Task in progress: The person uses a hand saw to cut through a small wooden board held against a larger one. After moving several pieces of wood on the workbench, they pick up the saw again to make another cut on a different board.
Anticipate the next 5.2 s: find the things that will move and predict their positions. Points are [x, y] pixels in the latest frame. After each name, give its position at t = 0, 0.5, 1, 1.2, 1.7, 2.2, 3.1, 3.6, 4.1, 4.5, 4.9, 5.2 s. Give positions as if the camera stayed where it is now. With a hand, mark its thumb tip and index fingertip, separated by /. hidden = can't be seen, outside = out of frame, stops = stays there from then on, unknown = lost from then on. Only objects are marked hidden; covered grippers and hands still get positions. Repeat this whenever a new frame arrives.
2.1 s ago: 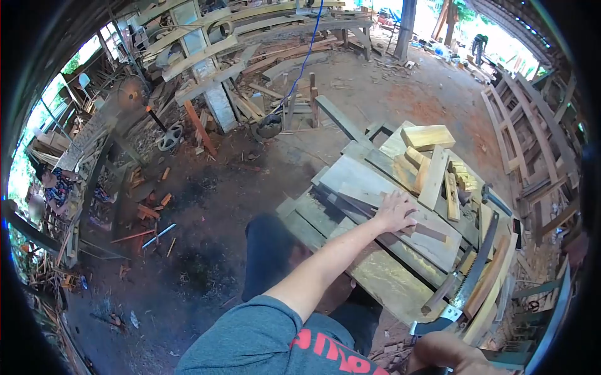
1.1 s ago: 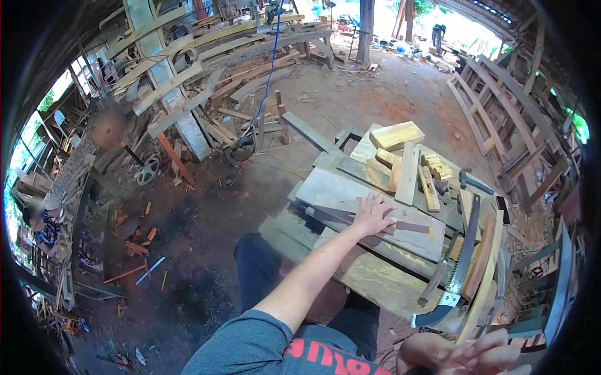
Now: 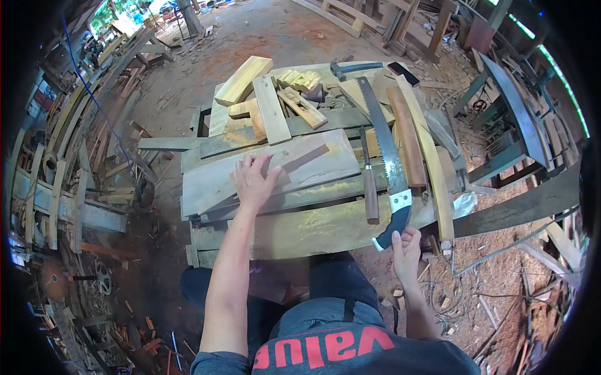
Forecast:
curved hand saw with black handle: [393, 166] [394, 164] [335, 162] [300, 174] [284, 181] [277, 172] [285, 169] [291, 148] [291, 141] [289, 141] [292, 136] [283, 131]
narrow pale wooden board: [265, 175] [262, 177] [246, 185] [246, 184] [249, 182] [252, 184] [243, 188] [245, 184] [249, 178] [252, 176] [252, 175] [257, 170]
left hand: [279, 171]/[269, 158] [276, 172]/[267, 160] [259, 181]/[250, 168] [259, 178]/[252, 168] [258, 173]/[254, 171] [261, 174]/[257, 173] [259, 180]/[260, 171] [266, 173]/[262, 167] [267, 176]/[267, 171] [270, 173]/[270, 167] [270, 173]/[268, 165] [275, 169]/[273, 163]
right hand: [396, 233]/[404, 231] [402, 215]/[397, 219] [355, 227]/[359, 224] [319, 229]/[328, 232] [307, 237]/[317, 235] [297, 222]/[306, 219] [307, 225]/[313, 224] [323, 205]/[329, 204] [320, 203]/[329, 200] [319, 205]/[329, 209] [321, 204]/[333, 195] [312, 207]/[320, 208]

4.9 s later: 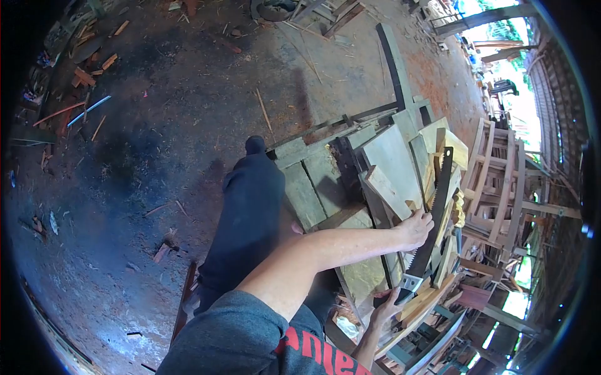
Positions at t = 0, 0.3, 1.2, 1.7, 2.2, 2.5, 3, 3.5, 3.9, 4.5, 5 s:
curved hand saw with black handle: [433, 234] [444, 238] [453, 213] [447, 206] [446, 205] [447, 205] [447, 206] [448, 208] [446, 206] [447, 214] [417, 262]
narrow pale wooden board: [404, 211] [406, 212] [402, 211] [417, 227] [406, 214] [407, 217] [406, 217] [404, 215] [411, 223] [400, 211] [408, 222]
left hand: [417, 238]/[418, 229] [417, 238]/[417, 230] [420, 236]/[421, 229] [410, 209]/[410, 188] [377, 184]/[370, 167] [379, 186]/[374, 171] [377, 183]/[371, 169] [376, 183]/[368, 167] [385, 189]/[376, 169] [417, 243]/[424, 232] [414, 241]/[423, 231]
right hand: [399, 288]/[401, 287] [406, 291]/[399, 291] [421, 241]/[438, 245] [420, 234]/[431, 237] [421, 235]/[432, 236] [422, 236]/[431, 237] [421, 238]/[433, 236] [425, 239]/[437, 237] [422, 238]/[434, 236] [424, 240]/[436, 237] [384, 300]/[387, 300]

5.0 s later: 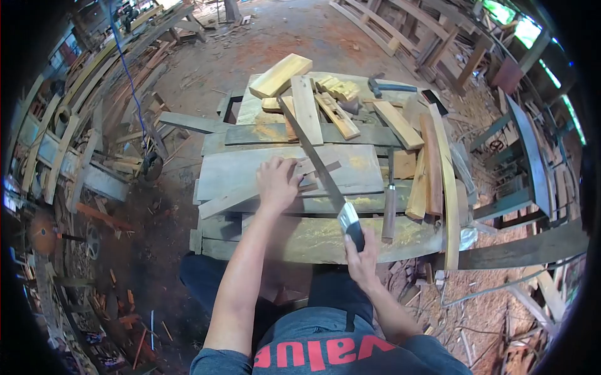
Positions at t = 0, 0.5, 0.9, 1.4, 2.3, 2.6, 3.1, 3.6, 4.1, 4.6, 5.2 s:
curved hand saw with black handle: [328, 181] [323, 201] [323, 201] [323, 198] [322, 195] [321, 193] [326, 200] [325, 202] [322, 191] [313, 174] [313, 175]
right hand: [347, 238]/[353, 234] [342, 265]/[350, 256] [340, 262]/[349, 255] [339, 259]/[349, 254] [342, 254]/[352, 250] [346, 255]/[355, 251] [350, 255]/[358, 252] [347, 262]/[355, 258] [344, 245]/[353, 241] [333, 228]/[342, 225] [333, 230]/[340, 225]

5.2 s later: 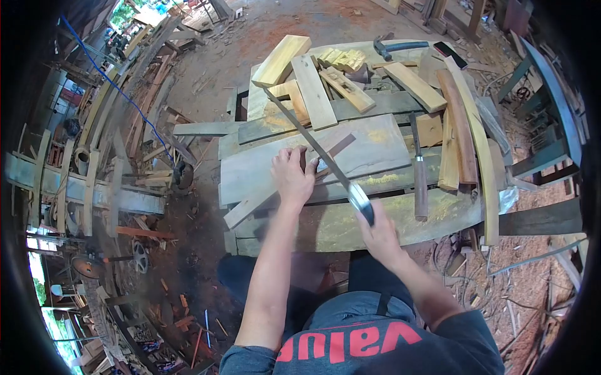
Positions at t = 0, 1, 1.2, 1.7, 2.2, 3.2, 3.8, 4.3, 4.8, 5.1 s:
curved hand saw with black handle: [329, 161] [348, 183] [330, 163] [323, 154] [319, 150] [324, 158] [346, 181] [349, 180] [346, 178] [334, 164]
right hand: [358, 217]/[366, 210] [380, 243]/[388, 237] [362, 214]/[370, 208] [354, 201]/[363, 198] [348, 198]/[357, 194] [356, 208]/[366, 204] [382, 242]/[387, 240] [386, 242]/[390, 240] [381, 244]/[387, 242] [374, 227]/[379, 222]

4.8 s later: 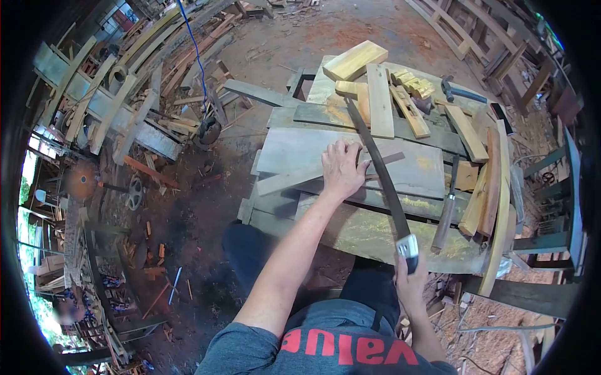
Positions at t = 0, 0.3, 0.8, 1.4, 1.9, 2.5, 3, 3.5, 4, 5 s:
curved hand saw with black handle: [388, 189] [383, 172] [387, 181] [383, 166] [378, 159] [377, 161] [379, 166] [380, 171] [380, 163] [385, 170]
right hand: [398, 260]/[403, 260] [399, 242]/[402, 240] [404, 250]/[408, 243] [403, 233]/[414, 223] [398, 225]/[408, 214] [393, 225]/[400, 224] [393, 227]/[401, 227] [392, 236]/[399, 236] [387, 218]/[397, 217] [391, 226]/[402, 221]

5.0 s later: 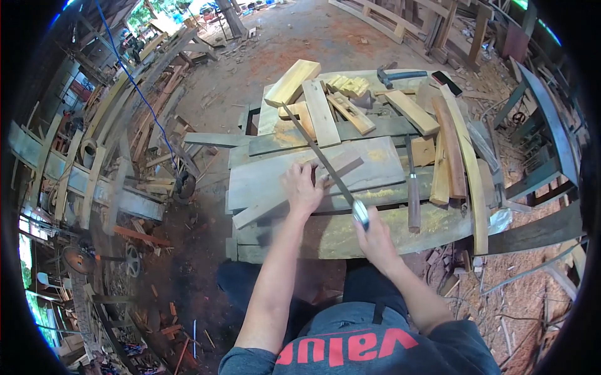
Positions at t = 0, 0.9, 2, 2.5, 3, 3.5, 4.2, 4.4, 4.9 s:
curved hand saw with black handle: [333, 174] [328, 166] [419, 177] [422, 176] [436, 171] [454, 167] [391, 176] [363, 186] [339, 174]
narrow pale wooden board: [298, 189] [298, 190] [312, 151] [295, 151] [320, 141] [399, 143] [396, 147] stops
narrow pale wooden strip: hidden hidden [318, 179] [318, 179] [318, 179] [318, 179] [298, 188] [284, 190] [287, 181]
left hand: [323, 178]/[314, 165] [322, 179]/[314, 165] [308, 166]/[301, 158] [331, 161]/[324, 146] [379, 159]/[387, 145] [406, 185]/[421, 170] [322, 188]/[321, 173] [310, 183]/[304, 165] [307, 161]/[302, 154]
right hand: [356, 222]/[365, 215] [350, 212]/[360, 206] [430, 234]/[430, 236] [437, 234]/[438, 237] [448, 238]/[449, 238] [457, 246]/[459, 242] [411, 252]/[413, 251] [389, 251]/[391, 250] [369, 234]/[377, 233]

